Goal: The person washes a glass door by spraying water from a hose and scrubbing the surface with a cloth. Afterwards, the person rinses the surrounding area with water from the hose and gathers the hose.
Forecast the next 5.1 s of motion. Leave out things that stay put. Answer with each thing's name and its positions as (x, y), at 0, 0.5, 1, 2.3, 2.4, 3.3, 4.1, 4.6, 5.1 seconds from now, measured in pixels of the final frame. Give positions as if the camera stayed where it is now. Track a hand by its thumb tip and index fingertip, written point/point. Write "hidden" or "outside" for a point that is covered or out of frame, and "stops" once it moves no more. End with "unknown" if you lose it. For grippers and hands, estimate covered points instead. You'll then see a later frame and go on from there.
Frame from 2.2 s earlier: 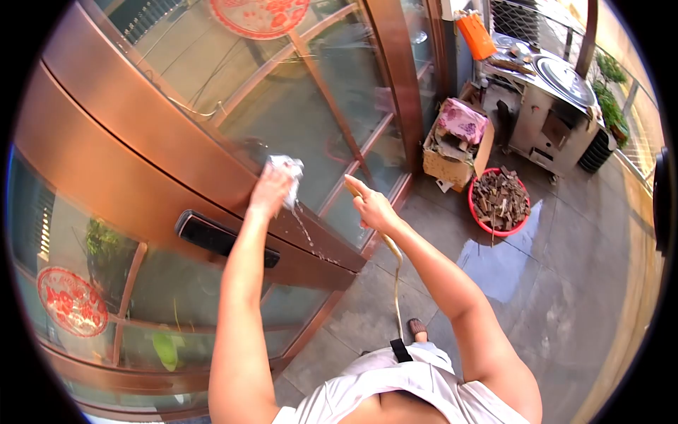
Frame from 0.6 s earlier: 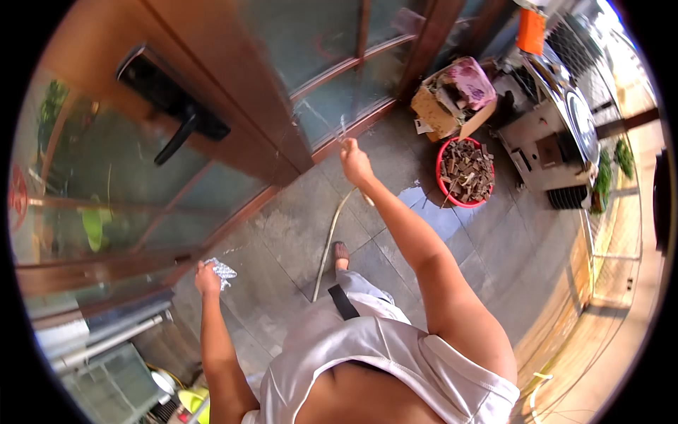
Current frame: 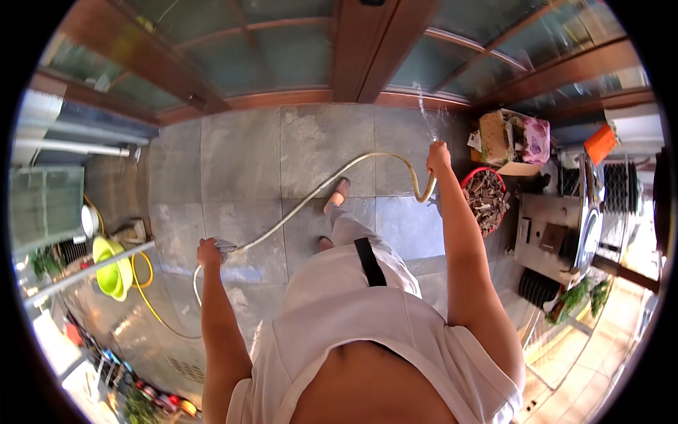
blue and white cloth: (225, 248) (257, 328) (298, 349) (269, 356) (263, 358) (220, 354) (160, 319) (129, 285) (109, 250)
white and yellow water hose: (307, 199) (231, 272) (243, 281) (197, 309) (195, 307) (152, 298) (133, 299) (121, 276) (117, 250)
left hand: (213, 249)/(215, 241) (248, 332)/(246, 325) (289, 355)/(286, 351) (266, 364)/(261, 359) (260, 366)/(254, 361) (217, 360)/(213, 356) (159, 325)/(156, 320) (128, 289)/(127, 285) (109, 257)/(108, 252)
right hand: (424, 163)/(428, 151) (309, 180)/(311, 171) (320, 180)/(321, 173) (209, 194)/(212, 183) (200, 188)/(203, 178) (122, 202)/(125, 195) (108, 218)/(111, 214) (101, 212)/(103, 207) (99, 169)/(101, 165)

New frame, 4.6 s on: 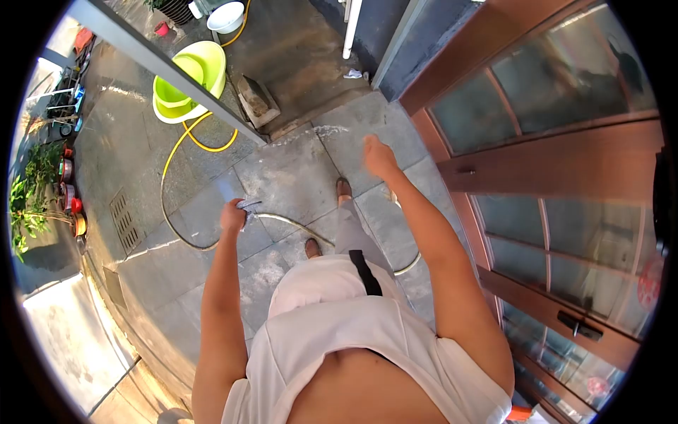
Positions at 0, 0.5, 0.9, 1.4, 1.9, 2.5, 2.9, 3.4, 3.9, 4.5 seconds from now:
blue and white cloth: (249, 209) (284, 153) (289, 154) (287, 158) (287, 157) (294, 146) (300, 136) (301, 142) (301, 143) (305, 126)
white and yellow water hose: (278, 217) (304, 181) (313, 166) (308, 161) (303, 163) (250, 154) (252, 148) (245, 160) (241, 160) (243, 150)
left hand: (243, 211)/(243, 201) (274, 159)/(277, 149) (278, 155)/(284, 146) (277, 162)/(280, 152) (278, 163)/(281, 154) (286, 152)/(287, 143) (291, 141)/(293, 133) (292, 147)/(293, 138) (293, 147)/(294, 139) (298, 130)/(298, 123)
right hand: (366, 146)/(367, 141) (392, 88)/(394, 85) (388, 61)/(390, 58) (359, 69)/(358, 65) (340, 76)/(339, 71) (339, 70)/(339, 64) (333, 55)/(333, 51) (336, 89)/(336, 86) (334, 85)/(334, 81) (336, 90)/(334, 86)

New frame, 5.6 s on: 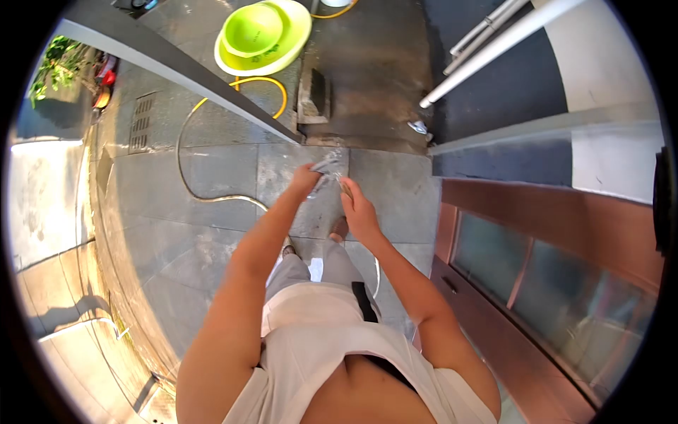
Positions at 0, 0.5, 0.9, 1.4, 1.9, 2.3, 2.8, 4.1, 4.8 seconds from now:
blue and white cloth: (326, 170) (236, 176) (197, 94) (256, 41) stops
white and yellow water hose: (238, 197) (189, 205) (175, 190) (147, 168) (148, 205) (151, 242) (153, 240) (186, 238) (203, 263)
left hand: (320, 174)/(320, 170) (236, 172)/(237, 173) (191, 86)/(195, 88) (187, 82)/(193, 88) (193, 160)/(200, 164) (179, 223)/(193, 235) (171, 245)/(187, 260) (202, 292)/(210, 295) (192, 301)/(201, 304)
right hand: (347, 195)/(346, 179) (339, 182)/(338, 168) (245, 156)/(246, 143) (188, 120)/(190, 109) (173, 138)/(175, 130) (169, 209)/(169, 199) (176, 220)/(178, 217) (213, 274)/(216, 270) (236, 326)/(235, 323)

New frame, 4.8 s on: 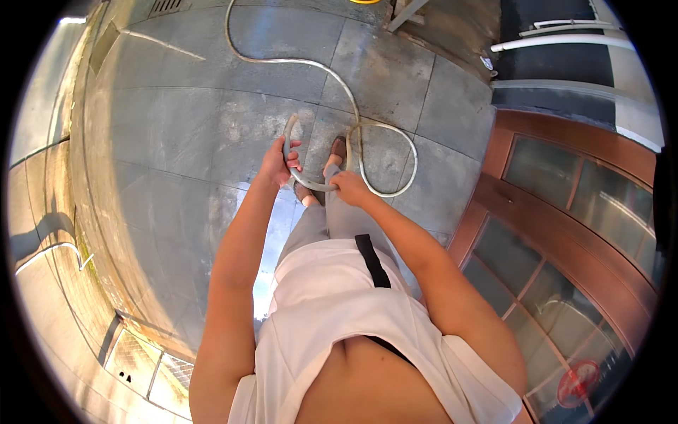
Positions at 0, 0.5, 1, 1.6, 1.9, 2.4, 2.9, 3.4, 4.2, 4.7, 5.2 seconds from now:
white and yellow water hose: (334, 74) (294, 96) (283, 112) (283, 69) (312, 65) (315, 52) (307, 49) (298, 52) (260, 83) (196, 117) (146, 193)
left hand: (282, 136)/(299, 143) (243, 168)/(262, 168) (220, 173)/(238, 167) (242, 98)/(236, 89) (247, 73)/(249, 66) (246, 77)/(260, 87) (238, 104)/(249, 117) (222, 140)/(231, 147) (192, 233)/(194, 229) (178, 273)/(177, 268) (115, 294)/(113, 289)
right hand: (337, 190)/(334, 186) (319, 209)/(317, 204) (312, 200)/(311, 192) (345, 162)/(346, 155) (344, 161)/(346, 152) (353, 161)/(354, 156) (352, 160)/(353, 154) (339, 160)/(339, 153) (312, 150)/(309, 142) (254, 147)/(253, 133) (138, 170)/(135, 162)

